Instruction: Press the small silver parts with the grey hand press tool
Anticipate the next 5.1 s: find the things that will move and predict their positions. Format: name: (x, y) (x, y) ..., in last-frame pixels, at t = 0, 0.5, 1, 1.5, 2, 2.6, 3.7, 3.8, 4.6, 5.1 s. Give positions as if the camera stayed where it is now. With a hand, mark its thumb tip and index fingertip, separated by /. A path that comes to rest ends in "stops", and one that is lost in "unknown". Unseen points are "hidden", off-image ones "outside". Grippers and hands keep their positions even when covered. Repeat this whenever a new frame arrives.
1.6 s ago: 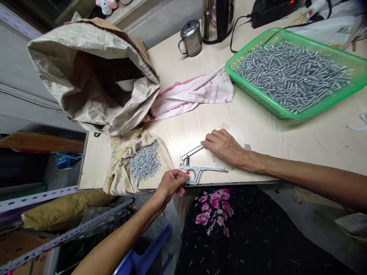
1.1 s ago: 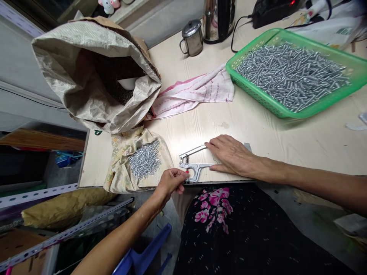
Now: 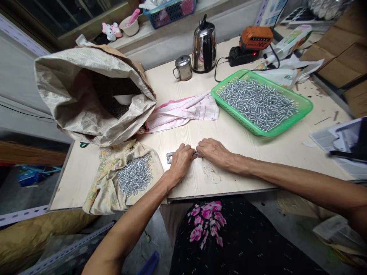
grey metal hand press tool: (194, 154) (181, 157) (179, 171) (176, 171) (184, 163) (183, 166) stops
small silver part: hidden hidden hidden hidden hidden (169, 177) (176, 174) (175, 177) (177, 181) (176, 181)
left hand: (196, 154)/(194, 158) (199, 166)/(199, 156) (210, 183)/(208, 174) (146, 176)/(149, 173) (146, 168)/(147, 173) (170, 176)/(169, 176) (178, 175)/(175, 178) (178, 176)/(175, 179) (183, 179)/(175, 184) (183, 178)/(174, 185)
right hand: (196, 153)/(200, 154) (199, 152)/(198, 146) (178, 166)/(179, 167) (178, 163)/(179, 166) (209, 152)/(205, 149) (203, 165)/(202, 171) (203, 166)/(202, 171) (203, 166)/(202, 171) (198, 175)/(191, 155) (197, 171)/(192, 151)

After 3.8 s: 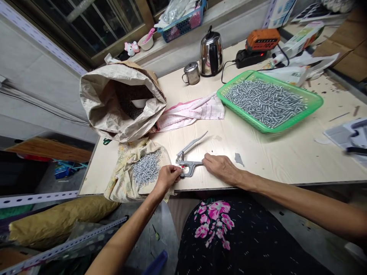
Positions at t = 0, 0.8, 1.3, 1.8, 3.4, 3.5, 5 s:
grey metal hand press tool: (189, 160) (190, 161) (189, 161) (198, 158) (187, 159) (186, 160) (188, 169)
left hand: (185, 169)/(182, 173) (189, 171)/(182, 177) (189, 171)/(181, 177) (200, 167)/(200, 149) (217, 186)/(214, 172) (218, 187)/(215, 173) (161, 178)/(165, 178)
right hand: (208, 161)/(208, 166) (203, 169)/(197, 151) (202, 166)/(199, 148) (208, 168)/(203, 152) unknown

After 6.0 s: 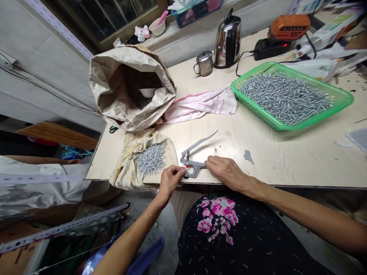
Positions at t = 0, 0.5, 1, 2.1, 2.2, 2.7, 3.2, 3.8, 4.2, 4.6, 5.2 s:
grey metal hand press tool: (194, 161) (194, 161) (194, 162) (206, 158) (208, 156) (209, 148) (197, 152) (194, 147) (198, 154) stops
left hand: (187, 169)/(186, 171) (188, 170)/(187, 175) (191, 173)/(185, 178) (206, 167)/(208, 150) (209, 166)/(208, 149) (211, 149)/(207, 150) (229, 171)/(225, 154) (229, 171)/(226, 157) (170, 160)/(172, 159) (165, 160)/(166, 160) (188, 164)/(188, 165)
right hand: (210, 165)/(210, 171) (210, 164)/(210, 170) (210, 172)/(201, 145) (216, 169)/(213, 154) (217, 165)/(215, 154) (214, 147)/(216, 148) (217, 132)/(217, 132) (195, 172)/(187, 169) (243, 87)/(242, 77) (209, 158)/(210, 160) (213, 156)/(212, 161)

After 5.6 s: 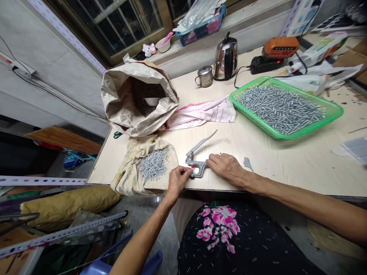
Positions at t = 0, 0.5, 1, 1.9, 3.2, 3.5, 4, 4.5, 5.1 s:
left hand: (191, 169)/(192, 172) (197, 172)/(193, 176) (194, 171)/(192, 175) (194, 168)/(192, 169) (217, 167)/(217, 155) (232, 180)/(229, 166) (231, 181)/(230, 169) (166, 164)/(167, 164) (189, 170)/(190, 172)
right hand: (212, 161)/(213, 167) (212, 162)/(211, 166) (210, 164)/(211, 165) (213, 165)/(213, 154) (217, 157)/(214, 147) (213, 139)/(214, 139) (191, 174)/(189, 176) (248, 110)/(250, 96) (212, 166)/(214, 170)

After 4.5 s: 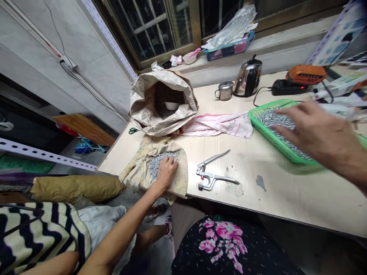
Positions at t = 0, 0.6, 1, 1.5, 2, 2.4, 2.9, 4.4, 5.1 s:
small silver part: hidden (200, 175) (202, 180) (202, 182) (202, 185) (202, 185) hidden hidden hidden
left hand: (176, 165)/(177, 166) (199, 176)/(199, 178) (203, 179)/(200, 182) (202, 182)/(200, 186) (204, 183)/(199, 188) (204, 184)/(199, 189) (220, 183)/(223, 166) (238, 192)/(236, 176) (208, 175)/(212, 170)
right hand: (273, 126)/(275, 114) (224, 177)/(225, 181) (226, 177)/(227, 183) (224, 176)/(226, 182) (223, 184)/(216, 158) (221, 181)/(219, 162) (225, 184)/(219, 162) (222, 150)/(220, 149) (230, 144)/(227, 145)

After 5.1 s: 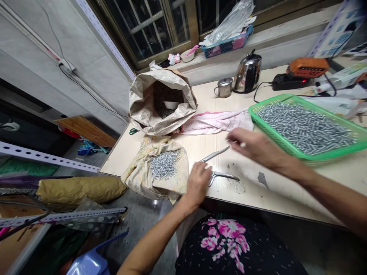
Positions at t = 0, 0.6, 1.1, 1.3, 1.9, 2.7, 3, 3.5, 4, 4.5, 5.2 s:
grey metal hand press tool: (212, 170) (210, 170) (210, 169) (209, 170) (210, 170) (210, 169) (211, 170) (217, 169) (221, 166) (222, 162) (208, 165)
small silver part: hidden hidden (197, 172) (200, 176) (202, 178) (201, 179) (202, 179) hidden hidden hidden hidden
left hand: (209, 173)/(213, 169) (178, 158)/(179, 162) (197, 173)/(198, 173) (201, 176)/(200, 177) (202, 178)/(201, 181) (203, 178)/(200, 181) (205, 177)/(200, 181) (218, 179)/(218, 162) (224, 173)/(223, 163) (223, 164)/(220, 164) (239, 189)/(235, 170)
right hand: (229, 142)/(226, 144) (224, 174)/(225, 175) (224, 173)/(224, 177) (226, 173)/(225, 180) (225, 173)/(224, 179) (224, 179)/(217, 153) (225, 177)/(219, 156) (225, 177)/(219, 159) (229, 172)/(229, 162) (226, 162)/(230, 164) (218, 149)/(217, 149)

